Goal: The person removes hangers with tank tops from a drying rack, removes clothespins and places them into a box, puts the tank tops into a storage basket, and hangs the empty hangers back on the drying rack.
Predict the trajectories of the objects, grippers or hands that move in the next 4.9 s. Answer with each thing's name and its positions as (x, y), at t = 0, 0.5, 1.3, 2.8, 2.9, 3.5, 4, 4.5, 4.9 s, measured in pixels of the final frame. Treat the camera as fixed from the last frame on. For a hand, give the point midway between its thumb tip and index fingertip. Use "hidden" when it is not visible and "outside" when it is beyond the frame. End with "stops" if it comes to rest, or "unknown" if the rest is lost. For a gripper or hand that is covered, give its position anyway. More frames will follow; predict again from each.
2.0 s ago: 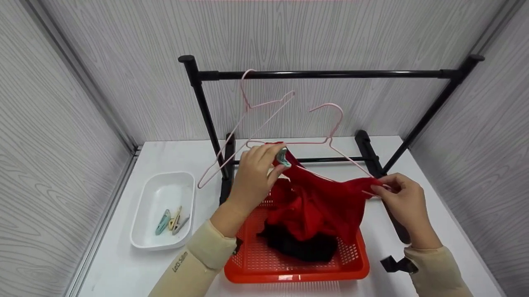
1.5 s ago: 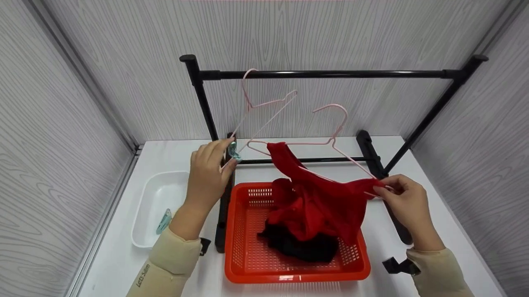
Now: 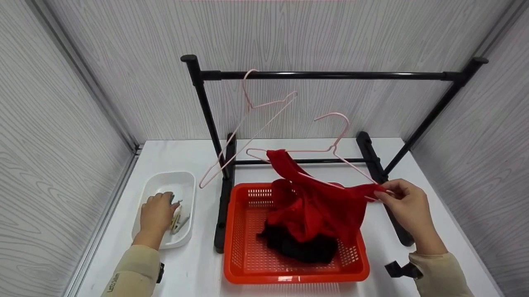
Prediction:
teal clothespin: (172, 199) (170, 208) hidden (166, 214) stops
pink wire hanger: (326, 161) (326, 163) (327, 162) (326, 166) (326, 166) (325, 169) (327, 175) (333, 170) (336, 169)
left hand: (171, 195) (170, 205) (172, 192) (258, 152) (264, 154) (273, 160) (268, 162) (256, 160) (244, 159)
right hand: (373, 186) (374, 187) (375, 187) (374, 185) (374, 185) (373, 188) (372, 190) (380, 187) (384, 186)

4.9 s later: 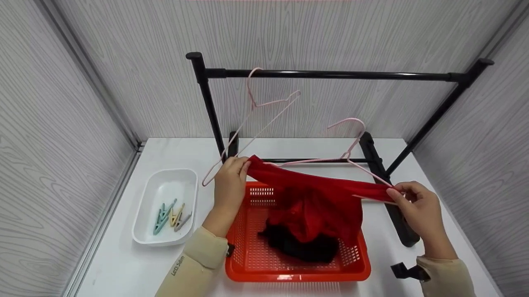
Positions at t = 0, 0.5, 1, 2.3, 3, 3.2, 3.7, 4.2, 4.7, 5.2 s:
red tank top: (317, 205) (317, 208) (316, 210) (314, 215) (313, 216) (312, 216) (315, 213) (320, 211) (317, 212) (307, 213)
pink wire hanger: (339, 168) (347, 164) (341, 166) (319, 172) (310, 177) (307, 177) (297, 174) (287, 167) stops
left hand: (247, 158) (246, 169) (252, 191) (267, 194) (272, 173) (269, 173) (260, 171) (250, 168) stops
right hand: (387, 186) (388, 185) (383, 184) (367, 186) (359, 186) (357, 185) (366, 178) (379, 175) (360, 184) (323, 205)

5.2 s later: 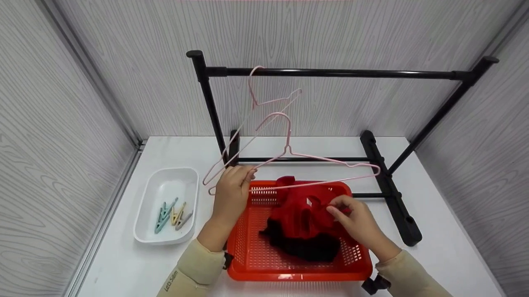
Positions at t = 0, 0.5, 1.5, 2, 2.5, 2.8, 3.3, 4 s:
pink wire hanger: (290, 165) (289, 165) (291, 168) (297, 172) (301, 175) (304, 176) (311, 170) hidden
left hand: (253, 168) (252, 168) (254, 169) (260, 172) (263, 173) (266, 173) (257, 146) unknown
right hand: (325, 204) (312, 220) (343, 192) (359, 173) (354, 180) (358, 180) (366, 178) unknown

